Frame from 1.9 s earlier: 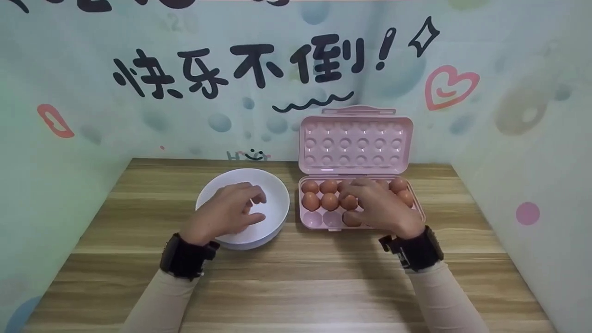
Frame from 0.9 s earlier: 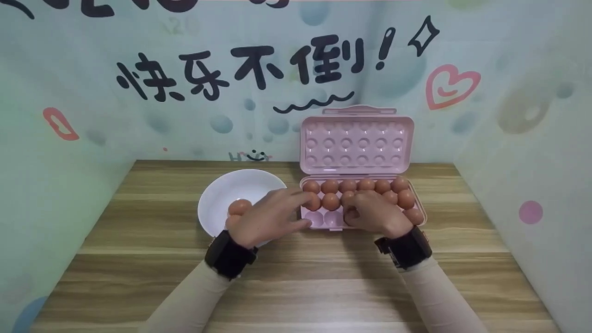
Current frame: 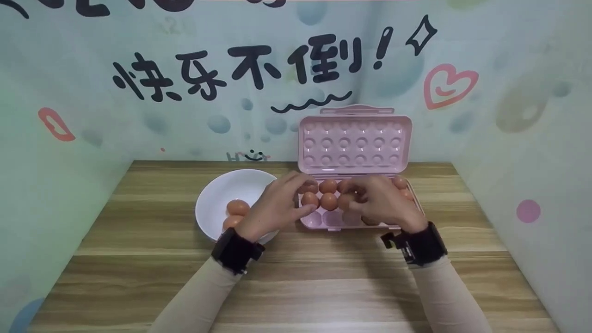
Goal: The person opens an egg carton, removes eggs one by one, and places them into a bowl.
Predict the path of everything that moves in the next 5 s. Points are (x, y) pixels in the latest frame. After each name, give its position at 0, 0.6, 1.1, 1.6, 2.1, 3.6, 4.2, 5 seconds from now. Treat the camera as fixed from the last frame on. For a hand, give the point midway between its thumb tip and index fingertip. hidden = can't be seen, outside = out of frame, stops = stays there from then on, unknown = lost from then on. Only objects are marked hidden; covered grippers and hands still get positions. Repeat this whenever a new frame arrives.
brown egg: (348, 202) (340, 187) (330, 194) (327, 194) (303, 189) (244, 214) (246, 219) (259, 217)
left hand: (315, 189) (321, 181) (326, 186) (328, 187) (302, 184) (243, 207) (245, 213) (276, 194)
right hand: (344, 195) (341, 176) (333, 182) (331, 184) (336, 182) (346, 197) (353, 193) (367, 207)

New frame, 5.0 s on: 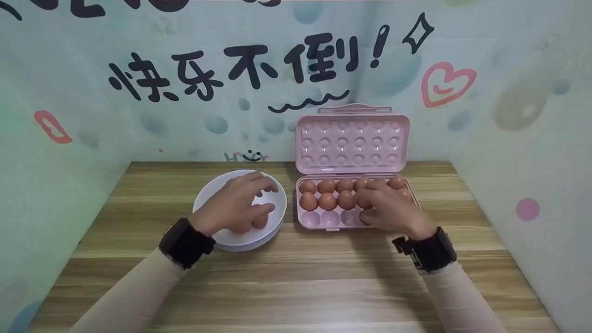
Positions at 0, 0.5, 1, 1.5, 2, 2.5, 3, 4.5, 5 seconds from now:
brown egg: (367, 217) (366, 218) (366, 217) (366, 217) (359, 205) (348, 196) (338, 201) (289, 191) (249, 195)
left hand: (274, 194) (299, 200) (316, 207) (319, 209) (319, 200) (324, 190) (329, 196) (289, 186) (251, 190)
right hand: (365, 207) (358, 209) (366, 208) (368, 207) (352, 199) (348, 186) (338, 192) (350, 185) (352, 188)

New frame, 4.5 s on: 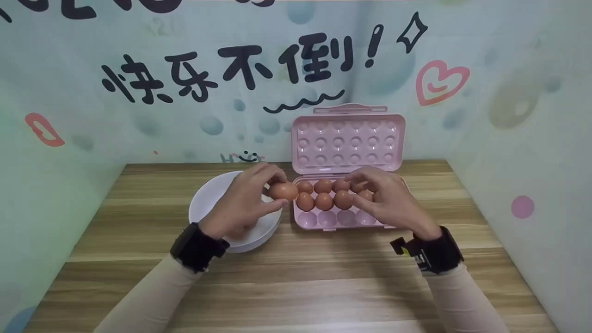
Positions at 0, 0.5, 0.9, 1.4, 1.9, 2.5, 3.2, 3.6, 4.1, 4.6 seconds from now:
brown egg: (284, 191) (245, 196) (232, 205) (230, 213) (227, 221) (226, 224) hidden hidden (222, 222) (222, 222)
left hand: (284, 186) (246, 191) (234, 199) (231, 206) (228, 213) (226, 218) (246, 203) (272, 197) (296, 198) (315, 205)
right hand: (346, 184) (348, 188) (348, 189) (348, 190) (348, 191) (349, 191) (355, 192) (365, 197) (379, 200) (382, 203)

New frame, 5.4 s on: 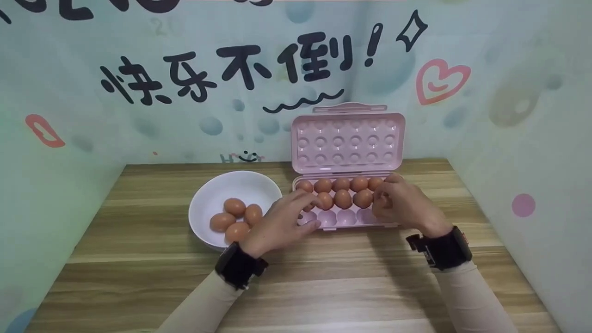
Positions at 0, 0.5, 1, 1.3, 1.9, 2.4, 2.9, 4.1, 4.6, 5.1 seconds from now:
brown egg: (380, 207) (345, 202) (327, 207) (323, 210) (308, 205) (262, 198) (225, 203) (219, 218) hidden hidden
left hand: (319, 207) (321, 204) (324, 203) (324, 203) (308, 198) (263, 192) (227, 198) (219, 208) (236, 205) (271, 199)
right hand: (377, 199) (343, 195) (329, 199) (325, 200) (330, 198) (352, 192) (370, 191) (367, 195) (374, 193) (387, 190)

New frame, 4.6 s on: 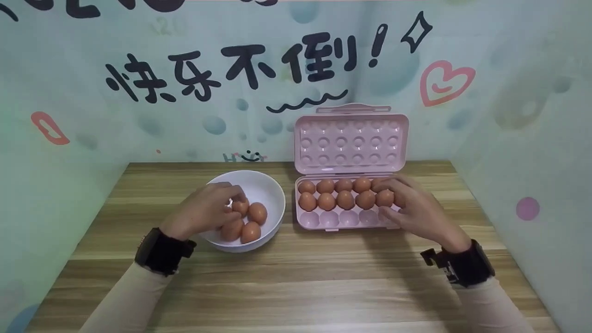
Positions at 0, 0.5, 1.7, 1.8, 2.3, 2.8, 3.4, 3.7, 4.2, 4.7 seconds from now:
brown egg: (408, 215) (408, 215) (407, 216) (406, 216) (406, 214) (406, 207) (350, 198) (328, 204) (320, 212) (294, 202)
left hand: (239, 204) (274, 199) (319, 213) (321, 215) (322, 216) (318, 210) (314, 199) (316, 200) (322, 204) (295, 195)
right hand: (376, 194) (390, 191) (406, 206) (407, 206) (406, 208) (401, 201) (349, 187) (328, 194) (321, 202) (327, 193)

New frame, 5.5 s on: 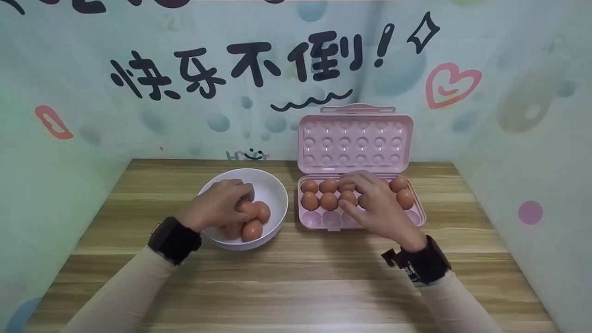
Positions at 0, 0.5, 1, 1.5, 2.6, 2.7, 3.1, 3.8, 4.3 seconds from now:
left hand: (247, 204) (247, 206) (248, 209) (249, 205) (278, 204) (280, 205) (281, 205) (279, 204) (283, 196)
right hand: (338, 188) (339, 188) (338, 189) (335, 191) (306, 201) (307, 200) (305, 196) (307, 198) (315, 187)

